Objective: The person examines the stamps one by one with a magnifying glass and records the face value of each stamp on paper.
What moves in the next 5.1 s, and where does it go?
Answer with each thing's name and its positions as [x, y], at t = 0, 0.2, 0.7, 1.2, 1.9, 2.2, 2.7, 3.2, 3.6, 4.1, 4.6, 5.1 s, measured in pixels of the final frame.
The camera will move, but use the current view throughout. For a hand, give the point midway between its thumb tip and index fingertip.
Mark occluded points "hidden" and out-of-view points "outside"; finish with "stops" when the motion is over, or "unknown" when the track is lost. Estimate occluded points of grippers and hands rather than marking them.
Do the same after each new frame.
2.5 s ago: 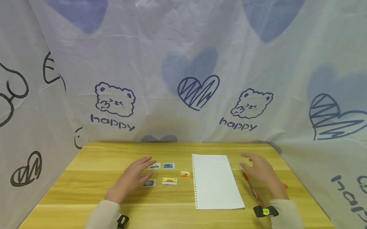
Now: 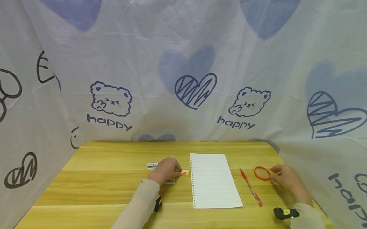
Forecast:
orange magnifying glass: [269, 177] [269, 178] [269, 177] [269, 177] [255, 165] [245, 164] [230, 162] [217, 161] [207, 161] [201, 164] [199, 167] [197, 168]
right hand: [265, 171] [266, 171] [266, 174] [266, 176] [253, 165] [244, 164] [229, 161] [218, 160] [208, 160] [202, 163] [199, 165] [198, 167]

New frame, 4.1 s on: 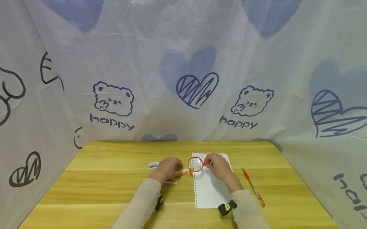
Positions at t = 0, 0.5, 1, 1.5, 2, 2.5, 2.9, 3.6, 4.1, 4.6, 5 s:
orange magnifying glass: [203, 164] [201, 166] [199, 168] [198, 169] [199, 170] [199, 170] [199, 169] [216, 168] [234, 169] [251, 168] [262, 170]
right hand: [204, 163] [201, 165] [200, 166] [199, 167] [200, 167] [201, 167] [201, 167] [216, 167] [234, 167] [248, 168] [259, 169]

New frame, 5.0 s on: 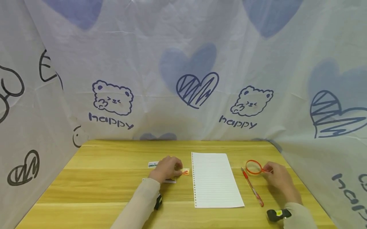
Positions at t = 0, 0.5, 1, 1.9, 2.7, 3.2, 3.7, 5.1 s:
orange magnifying glass: [261, 170] [268, 173] [270, 175] stops
red pen: [252, 187] [252, 187] [252, 187] [252, 187] [252, 187] [252, 187] [252, 187] [245, 188]
left hand: [181, 168] [181, 168] [182, 168] [183, 167] [194, 180] [194, 187] stops
right hand: [258, 169] [265, 172] [267, 174] [264, 167] [248, 165] [246, 169] [243, 173] [241, 179]

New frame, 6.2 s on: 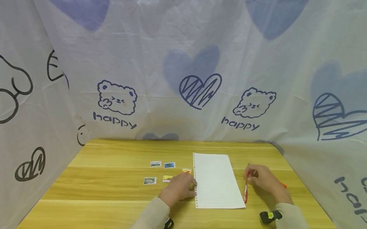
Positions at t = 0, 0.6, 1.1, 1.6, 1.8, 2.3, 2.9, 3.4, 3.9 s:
red pen: [247, 184] [247, 179] [251, 174] [251, 160] [249, 160] [239, 162] [231, 168] [223, 166] [218, 165]
right hand: [243, 174] [244, 170] [246, 165] [239, 163] [235, 163] [227, 165] [216, 166] [206, 167] [202, 169]

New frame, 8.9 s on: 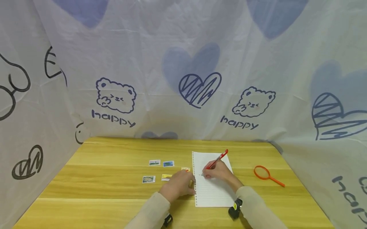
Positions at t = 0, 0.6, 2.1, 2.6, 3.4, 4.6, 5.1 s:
red pen: [216, 161] [216, 161] [249, 177] [251, 183] [249, 186] stops
left hand: [194, 184] [194, 184] [193, 184] [193, 184] [193, 184] [193, 184] [178, 173]
right hand: [202, 169] [202, 168] [238, 165] [242, 169] [239, 169] [240, 166] [252, 162]

